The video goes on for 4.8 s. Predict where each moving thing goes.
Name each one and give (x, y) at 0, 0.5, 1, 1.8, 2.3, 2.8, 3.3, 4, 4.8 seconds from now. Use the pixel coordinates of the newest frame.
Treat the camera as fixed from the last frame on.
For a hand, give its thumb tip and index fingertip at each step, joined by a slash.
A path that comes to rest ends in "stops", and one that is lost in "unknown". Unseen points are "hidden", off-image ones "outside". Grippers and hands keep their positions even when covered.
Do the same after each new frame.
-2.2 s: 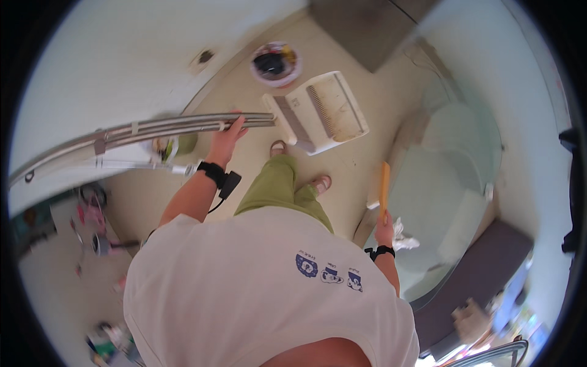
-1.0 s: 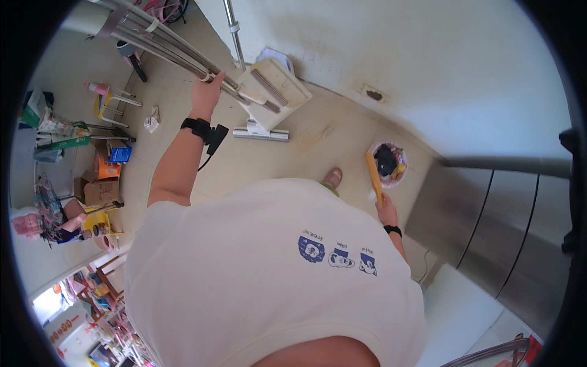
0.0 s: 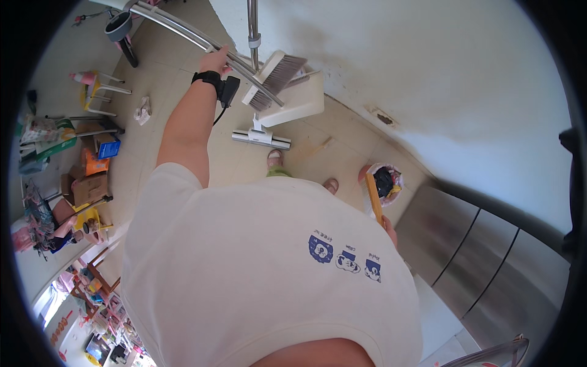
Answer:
cream long-handled broom and dustpan set: (278, 92) (289, 86) (288, 90) (315, 170) (318, 180) (298, 221) (288, 251) (310, 262) (321, 257)
wooden hand brush: (374, 197) (379, 184) (367, 195) (357, 245) (331, 257) (268, 281) (245, 296) (262, 294) (263, 278)
left hand: (228, 45)/(225, 54) (222, 55)/(225, 63) (227, 61)/(230, 64) (265, 142)/(267, 135) (286, 141)/(290, 134) (317, 185)/(319, 178) (314, 237)/(317, 227) (336, 255)/(339, 247) (350, 248)/(351, 244)
right hand: (377, 226)/(383, 216) (382, 215)/(389, 204) (371, 225)/(378, 213) (353, 267)/(362, 259) (316, 275)/(326, 272) (246, 290)/(256, 289) (225, 299)/(233, 298) (239, 295)/(242, 294) (244, 270)/(242, 271)

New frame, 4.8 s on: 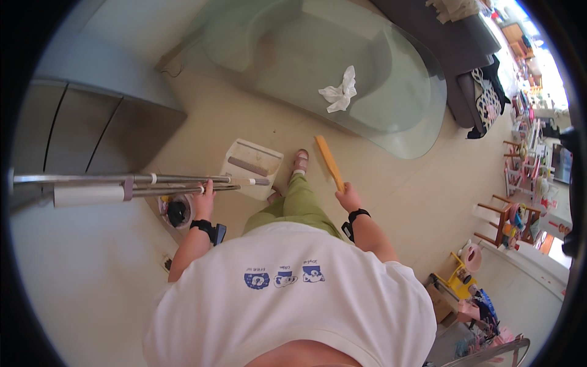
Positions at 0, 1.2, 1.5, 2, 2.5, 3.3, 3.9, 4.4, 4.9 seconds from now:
cream long-handled broom and dustpan set: (246, 174) (250, 123) (246, 122) (243, 126) (242, 123) (244, 121) (239, 108) (290, 77) (327, 89)
wooden hand brush: (329, 162) (328, 73) (280, 104) (329, 68) (282, 112) (282, 121) (337, 143) (400, 116) (435, 108)
left hand: (209, 182)/(209, 180) (222, 135)/(219, 131) (223, 132)/(220, 127) (214, 139)/(210, 135) (220, 136)/(218, 133) (218, 136)/(215, 133) (211, 116)/(210, 115) (265, 80)/(260, 80) (306, 94)/(300, 97)
right hand: (337, 192)/(343, 184) (325, 88)/(329, 83) (297, 121)/(295, 114) (324, 79)/(327, 77) (305, 125)/(302, 118) (302, 136)/(301, 128) (348, 156)/(353, 159) (402, 127)/(402, 134) (435, 122)/(432, 128)

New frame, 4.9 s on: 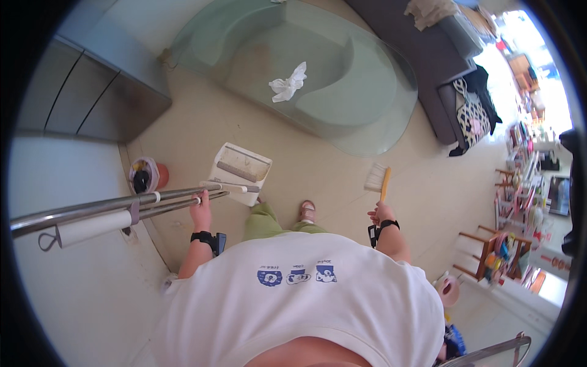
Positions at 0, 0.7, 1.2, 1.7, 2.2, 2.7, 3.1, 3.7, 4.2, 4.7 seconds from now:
cream long-handled broom and dustpan set: (233, 180) (265, 195) (273, 199) (266, 207) (264, 228) (265, 233) (271, 229) (302, 225) (348, 172) (347, 116)
wooden hand brush: (384, 183) (407, 154) (399, 145) (401, 145) (359, 167) (327, 180) (345, 169) (396, 202) (422, 166) (411, 90)
left hand: (205, 192)/(205, 192) (243, 218)/(242, 220) (255, 226)/(249, 225) (260, 238)/(255, 237) (268, 258)/(264, 256) (268, 259)/(264, 258) (264, 252)/(259, 249) (289, 230)/(285, 227) (335, 171)/(330, 168) (321, 114)/(317, 116)
right hand: (378, 202)/(375, 208) (392, 155)/(386, 158) (393, 145)/(389, 147) (387, 146)/(384, 147) (344, 157)/(340, 162) (312, 175)/(309, 178) (338, 180)/(337, 182) (392, 225)/(390, 226) (426, 194)/(426, 194) (429, 115)/(430, 116)

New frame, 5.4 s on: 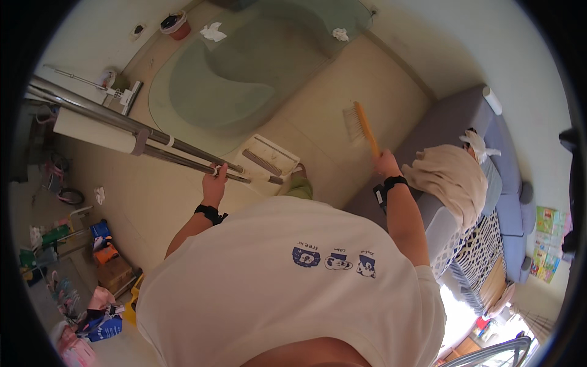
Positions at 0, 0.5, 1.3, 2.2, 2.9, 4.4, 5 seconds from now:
cream long-handled broom and dustpan set: (262, 168) (261, 159) (253, 156) (259, 166) (266, 170) (266, 169) (271, 168)
wooden hand brush: (365, 128) (349, 97) (310, 64) (246, 105) (214, 114) (265, 128) (254, 114)
left hand: (225, 165)/(225, 166) (234, 177)/(234, 179) (253, 187)/(248, 191) (271, 195)/(267, 199) (275, 203)/(270, 205) (274, 199)/(269, 200) (277, 196)/(272, 197)
right hand: (374, 155)/(379, 157) (380, 103)/(380, 94) (336, 50)/(331, 44) (277, 104)/(275, 99) (240, 112)/(239, 109) (286, 105)/(276, 103) (286, 101)/(280, 97)

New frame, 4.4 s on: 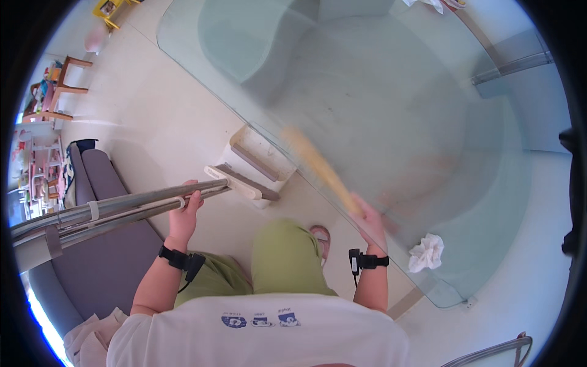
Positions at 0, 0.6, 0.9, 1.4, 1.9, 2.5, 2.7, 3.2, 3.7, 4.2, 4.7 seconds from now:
cream long-handled broom and dustpan set: (249, 173) (250, 184) (252, 184) (212, 207) (116, 320) (31, 236) hidden hidden hidden hidden hidden
wooden hand brush: (319, 167) (342, 147) (379, 158) (314, 192) (267, 256) (96, 64) (89, 34) outside hidden outside hidden
left hand: (197, 193)/(195, 182) (201, 197)/(200, 187) (201, 195)/(200, 184) (178, 232)/(174, 220) (100, 309)/(101, 303) (38, 248)/(40, 241) (23, 198)/(27, 193) unknown
right hand: (355, 204)/(359, 188) (359, 199)/(365, 188) (367, 194)/(371, 185) (340, 241)/(344, 217) (335, 308)/(335, 269) (128, 101)/(154, 49) (90, 48)/(127, 11) outside unknown

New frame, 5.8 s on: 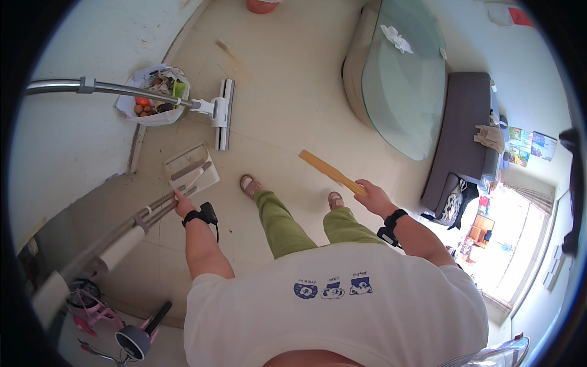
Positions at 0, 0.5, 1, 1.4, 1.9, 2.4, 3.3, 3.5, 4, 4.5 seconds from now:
cream long-handled broom and dustpan set: (190, 175) (191, 174) (218, 184) stops
wooden hand brush: (331, 172) (335, 163) (343, 97) (381, 69) (355, 63) (370, 36) (342, 94) (369, 57) (384, 64) outside
left hand: (174, 190)/(174, 193) (184, 199)/(185, 203) (277, 110)/(254, 91) (274, 102)/(247, 100) (313, 77)/(284, 55) (231, 81)/(203, 82) (291, 103)/(280, 79) (264, 143)/(250, 136) (366, 85)/(347, 79) (350, 15)/(342, 18)
right hand: (356, 197)/(358, 184) (357, 188)/(359, 176) (361, 138)/(354, 140) (403, 105)/(389, 110) (393, 113)/(382, 111) (382, 102)/(384, 88) (368, 133)/(359, 138) (388, 114)/(380, 116) (395, 108)/(395, 103) (374, 49)/(369, 36)

